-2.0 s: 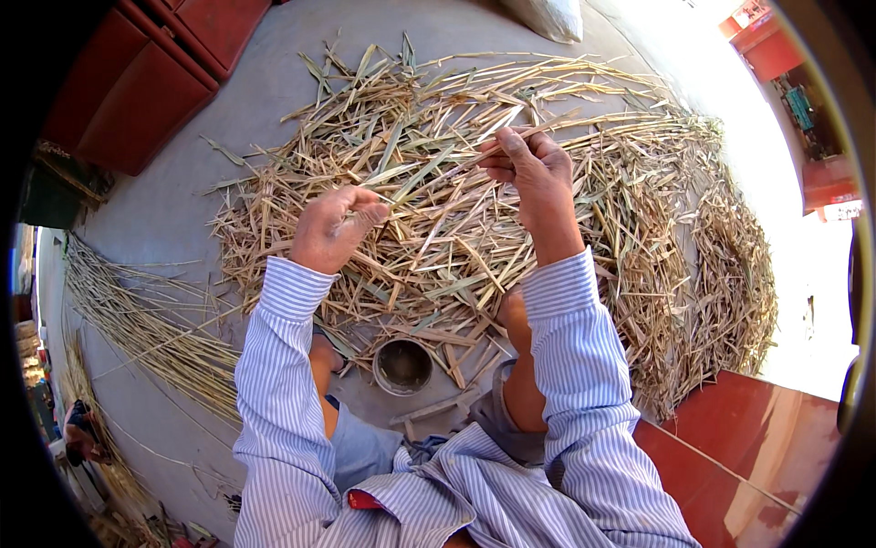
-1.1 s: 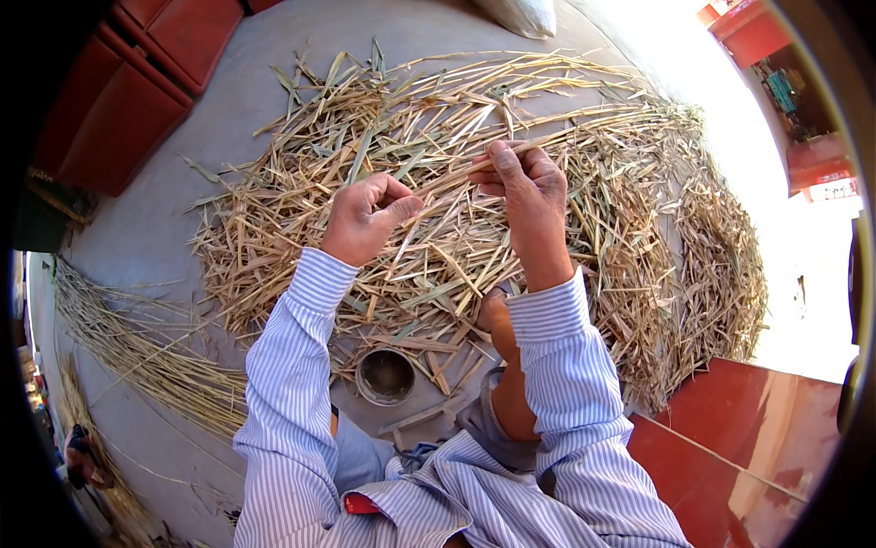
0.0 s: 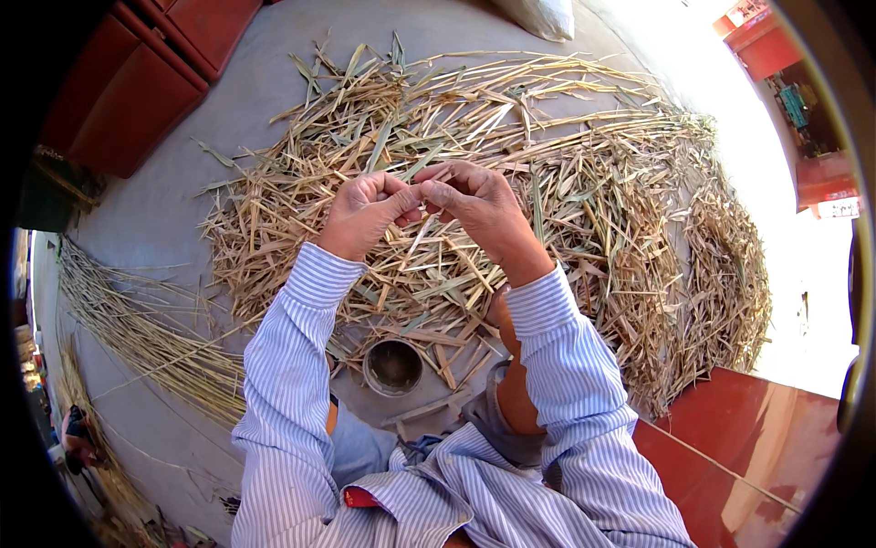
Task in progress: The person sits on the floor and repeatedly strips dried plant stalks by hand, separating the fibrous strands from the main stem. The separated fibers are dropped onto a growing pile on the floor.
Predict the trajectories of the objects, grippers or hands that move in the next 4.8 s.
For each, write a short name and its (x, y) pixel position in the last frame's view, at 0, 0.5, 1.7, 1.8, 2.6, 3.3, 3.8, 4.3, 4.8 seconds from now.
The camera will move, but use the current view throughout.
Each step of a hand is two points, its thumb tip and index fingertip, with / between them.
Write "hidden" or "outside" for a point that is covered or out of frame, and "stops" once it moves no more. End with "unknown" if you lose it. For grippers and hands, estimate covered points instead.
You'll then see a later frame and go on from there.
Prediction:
thin dried reed stalk: (383, 208) (338, 239) (303, 260) (297, 262) (151, 336) (103, 305) hidden hidden hidden
left hand: (419, 187)/(410, 195) (377, 215)/(368, 216) (387, 211)/(368, 210) (390, 214)/(372, 212) (242, 276)/(235, 267) (143, 259)/(137, 249) (244, 315)/(236, 311) (253, 318)/(245, 316) (394, 386)/(398, 375)
right hand: (430, 186)/(429, 178) (452, 157)/(452, 155) (423, 207)/(441, 177) (422, 210)/(440, 175) (599, 154)/(592, 162) (457, 216)/(449, 224) (243, 344)/(244, 347) (293, 330)/(291, 323) (465, 260)/(467, 257)

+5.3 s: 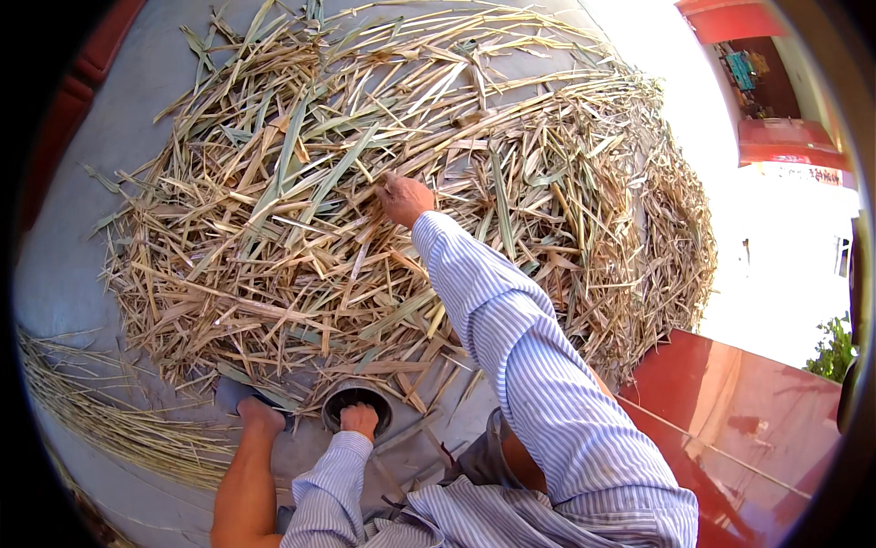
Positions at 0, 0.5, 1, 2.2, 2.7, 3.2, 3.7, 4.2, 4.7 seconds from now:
long thick reed stalk: (445, 137) (483, 137) (492, 94) (581, 304) (492, 250) (430, 195) (457, 201) (436, 227) (401, 285)
left hand: (366, 417)/(363, 411) (365, 400)/(363, 382) outside (353, 512)/(274, 526) unknown
right hand: (378, 188)/(387, 179) (436, 162)/(440, 161) (489, 77)/(479, 86) (630, 232)/(620, 203) (583, 210)/(557, 196) (558, 139)/(522, 153) (543, 155)/(499, 168) (483, 189)/(447, 194) (460, 211)/(422, 210)

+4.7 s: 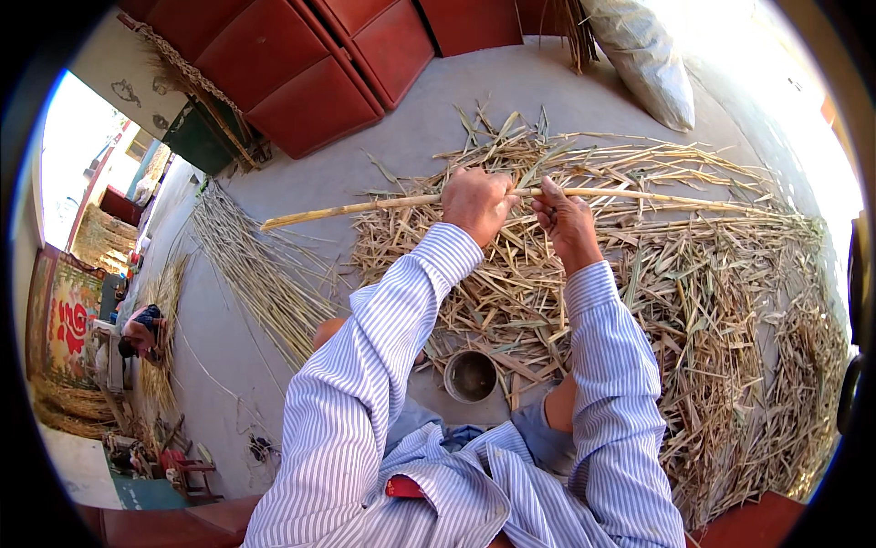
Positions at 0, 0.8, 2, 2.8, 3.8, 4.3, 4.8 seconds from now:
long thick reed stalk: (527, 192) (547, 184) (540, 191) (543, 188) (533, 186) (545, 190) (538, 198)
left hand: (517, 201)/(502, 188) (425, 180)/(415, 184) (418, 133)/(408, 124) (465, 195)/(456, 185) (446, 183)/(434, 195) (442, 188)/(433, 208) (421, 186)/(406, 181)
right hand: (549, 180)/(544, 187) (597, 170)/(591, 174) (571, 184)/(563, 185) (584, 179)/(575, 180) (586, 179)/(582, 174) (598, 183)/(596, 172) (590, 190)/(587, 185)

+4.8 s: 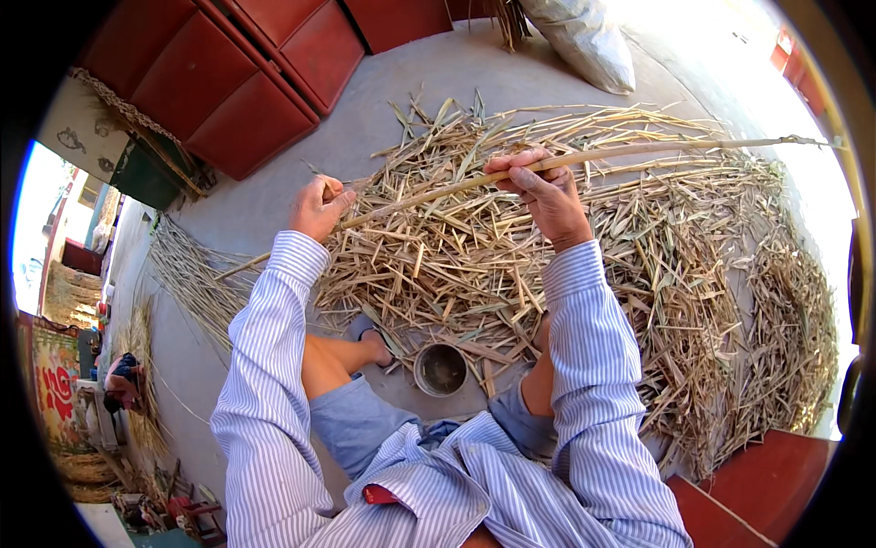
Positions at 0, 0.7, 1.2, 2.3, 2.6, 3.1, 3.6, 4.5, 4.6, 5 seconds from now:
long thick reed stalk: (465, 185) (472, 171) (482, 179) (455, 185) (449, 190) (444, 190) (445, 184) (466, 198) (459, 199) (458, 192)
left hand: (352, 192)/(338, 189) (368, 206)/(358, 196) (381, 180)/(361, 173) (387, 171)/(383, 176) (349, 181)/(343, 177) (363, 176)/(352, 175) (415, 202)/(404, 185) (355, 169)/(354, 173) (312, 166)/(315, 172) (389, 184)/(383, 176)
right hand: (519, 167)/(515, 163) (551, 146)/(543, 154) (523, 157)/(521, 172) (477, 167)/(477, 182) (489, 162)/(490, 177) (499, 157)/(501, 172) (504, 155)/(506, 171) (533, 158)/(533, 167) (542, 158)/(541, 164) (551, 154)/(553, 158)

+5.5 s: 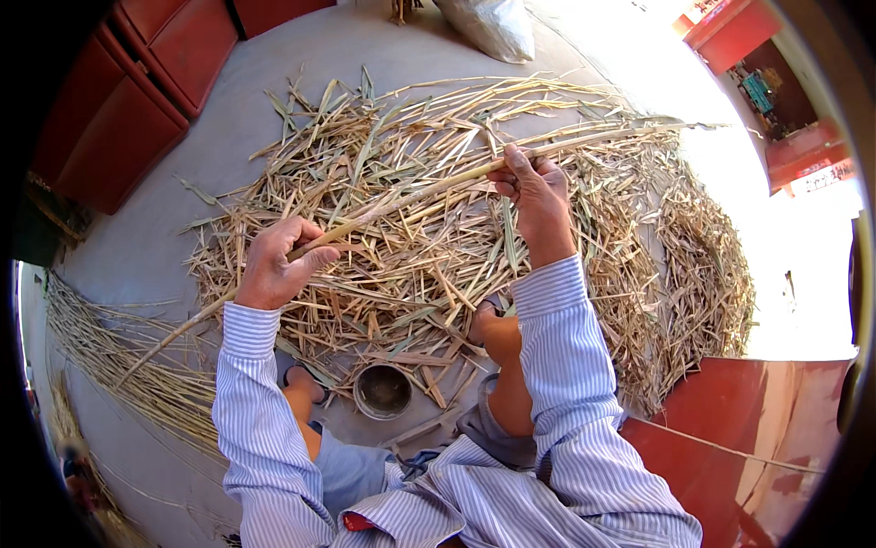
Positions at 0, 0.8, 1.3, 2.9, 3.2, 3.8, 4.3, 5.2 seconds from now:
long thick reed stalk: (424, 193) (395, 193) (295, 259) (333, 227) (344, 222) (308, 245) (304, 250) (315, 239)
broad green reed leaf: hidden hidden hidden hidden hidden (577, 85) (568, 87) (573, 110)
left hand: (336, 251)/(321, 241) (304, 242)/(291, 237) (353, 234)/(341, 230) (307, 248)/(288, 233) (262, 290)/(250, 283) (294, 274)/(285, 267) (291, 253)/(279, 246) (170, 267)/(180, 279)
right hand: (512, 147)/(506, 156) (495, 156)/(482, 161) (427, 186)/(418, 180) (395, 185)/(387, 186) (427, 165)/(420, 168) (362, 198)/(355, 194) (361, 192)/(359, 195) (419, 164)/(413, 174)

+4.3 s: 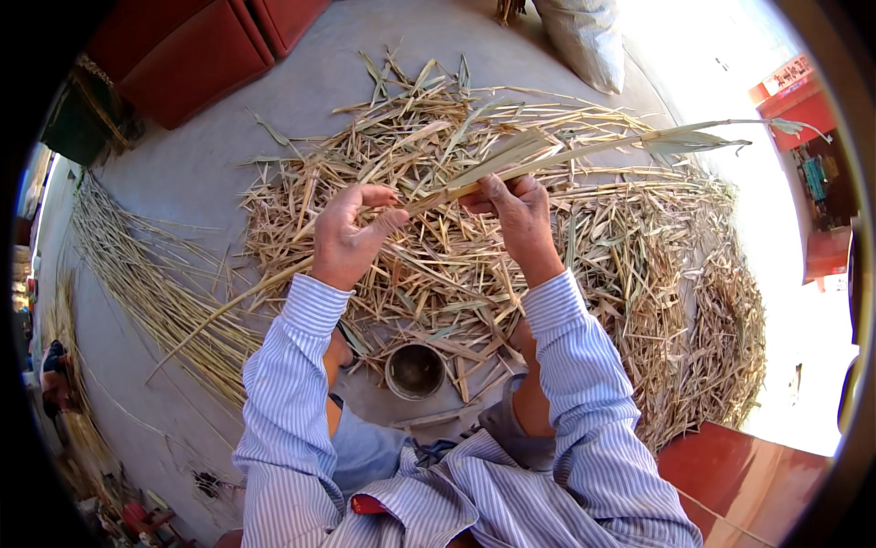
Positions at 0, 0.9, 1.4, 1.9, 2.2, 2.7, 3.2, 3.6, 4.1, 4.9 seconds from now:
long thick reed stalk: (411, 208) (418, 202) (417, 208) (418, 208) (443, 193) (422, 209) (408, 216) (424, 218) (438, 210) (457, 207)
broad green reed leaf: (687, 141) (684, 161) (705, 149) (711, 136) (709, 139) (610, 143) (523, 154) (448, 118) (312, 176) hidden
left hand: (397, 208)/(382, 198) (254, 184)/(259, 200) (329, 214)/(312, 199) (305, 189)/(304, 194) (357, 235)/(344, 228) (403, 225)/(389, 219) (423, 223)/(408, 214) (408, 194)/(397, 186) (402, 232)/(392, 227) (391, 231)/(382, 219)
right hand: (486, 171)/(478, 173) (541, 163)/(528, 170) (557, 159)/(546, 159) (573, 162)/(562, 152) (575, 156)/(565, 152) (457, 198)/(448, 192) (482, 180)/(467, 182) (490, 184)/(477, 189) (541, 165)/(528, 175) (576, 172)/(565, 188)

